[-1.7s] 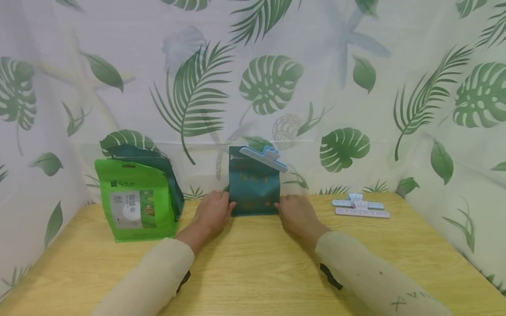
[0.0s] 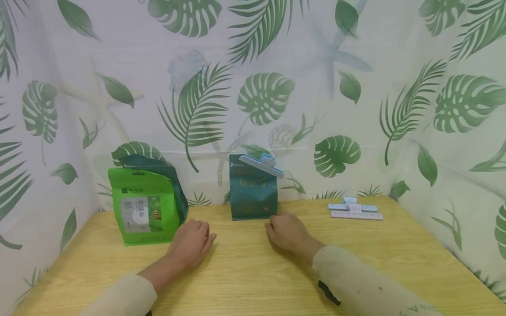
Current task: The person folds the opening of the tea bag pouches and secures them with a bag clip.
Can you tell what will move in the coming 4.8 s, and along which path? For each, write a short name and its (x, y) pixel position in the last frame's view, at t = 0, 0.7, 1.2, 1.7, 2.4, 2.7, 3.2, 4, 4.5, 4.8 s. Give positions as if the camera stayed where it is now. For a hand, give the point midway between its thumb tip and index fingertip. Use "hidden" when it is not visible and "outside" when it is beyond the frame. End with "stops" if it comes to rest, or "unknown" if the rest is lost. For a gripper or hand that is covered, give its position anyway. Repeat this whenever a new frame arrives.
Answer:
bright green tea pouch: (145, 206) (145, 206) (145, 206) (145, 206) (145, 206) (145, 206) (145, 206) (147, 207) (154, 209) (160, 212)
left hand: (222, 230) (211, 234) (199, 234) (183, 235) (159, 239) (149, 237) (145, 228) (148, 229) (154, 229) (160, 230)
right hand: (277, 221) (265, 224) (255, 225) (243, 227) (220, 230) (209, 233) (192, 231) (192, 234) (201, 236) (207, 236)

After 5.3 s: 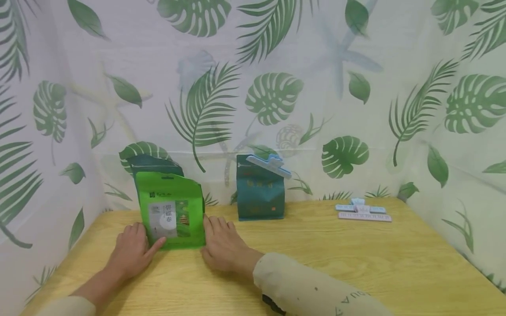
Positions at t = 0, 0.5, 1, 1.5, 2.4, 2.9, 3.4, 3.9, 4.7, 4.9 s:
bright green tea pouch: (172, 211) (174, 211) (177, 212) (187, 214) (204, 215) (210, 215) (220, 213) (232, 211) (252, 209) (256, 209)
left hand: (172, 230) (175, 227) (177, 227) (185, 229) (201, 231) (207, 228) (214, 229) (225, 229) (240, 225) (244, 225)
right hand: (215, 224) (217, 226) (221, 228) (230, 229) (244, 230) (250, 230) (259, 230) (270, 229) (286, 226) (291, 226)

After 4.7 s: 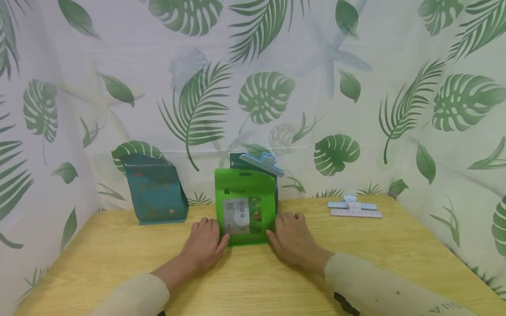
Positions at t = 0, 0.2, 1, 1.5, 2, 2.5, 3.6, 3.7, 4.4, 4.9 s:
bright green tea pouch: (246, 207) (249, 207) (256, 205) stops
left hand: (234, 223) (237, 223) (237, 224) (233, 188) (252, 166) (267, 171) (269, 179) stops
right hand: (279, 224) (284, 223) (295, 224) (296, 197) (285, 178) (286, 180) (280, 185) (280, 185) (315, 177) (345, 190)

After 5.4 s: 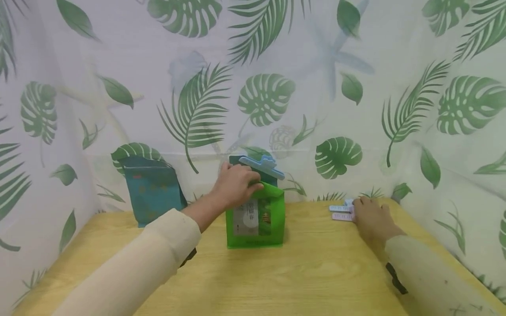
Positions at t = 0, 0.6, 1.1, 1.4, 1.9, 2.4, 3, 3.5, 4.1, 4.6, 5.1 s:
pink bag clip: (349, 215) (353, 211) (341, 200) (331, 195) (313, 194) (302, 194) (287, 191) (274, 187) (268, 184) stops
left hand: (269, 185) (269, 185) (269, 185) (269, 185) (269, 185) (269, 186) (268, 181) (267, 180) (256, 179) (243, 178) (240, 198)
right hand: (353, 205) (354, 205) (341, 195) (333, 190) (318, 188) (309, 188) (297, 186) (281, 183) (278, 181) (291, 192) (292, 208)

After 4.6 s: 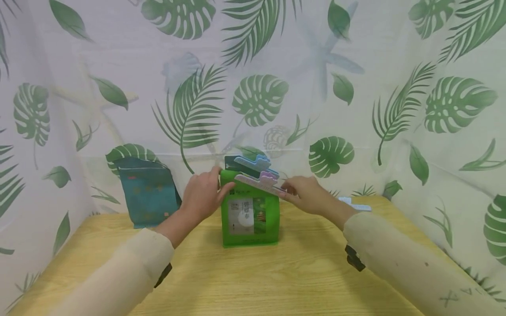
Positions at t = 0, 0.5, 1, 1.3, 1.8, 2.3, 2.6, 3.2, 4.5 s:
left hand: (238, 178) (235, 197) (235, 219) (236, 219) (236, 217) (235, 219) (231, 221) (215, 225) (162, 221)
right hand: (285, 190) (286, 207) (284, 220) (284, 220) (284, 220) (285, 223) (284, 223) (270, 225) (235, 233)

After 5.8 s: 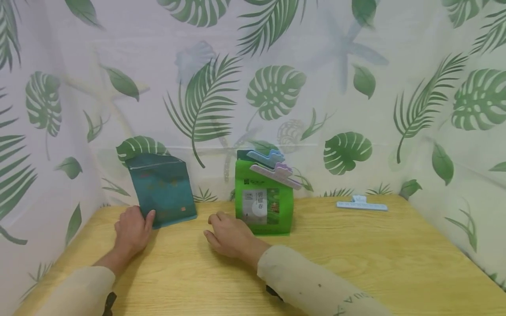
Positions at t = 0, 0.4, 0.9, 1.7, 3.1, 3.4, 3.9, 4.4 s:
dark teal tea pouch: (162, 190) (165, 197) (164, 208) (167, 215) (193, 224) (198, 226) (209, 227) (225, 226)
left hand: (163, 209) (168, 215) (167, 223) (167, 234) (194, 235) (198, 237) (206, 241) (216, 245)
right hand: (220, 222) (218, 220) (213, 216) (216, 228) (239, 240) (244, 241) (253, 244) (267, 244)

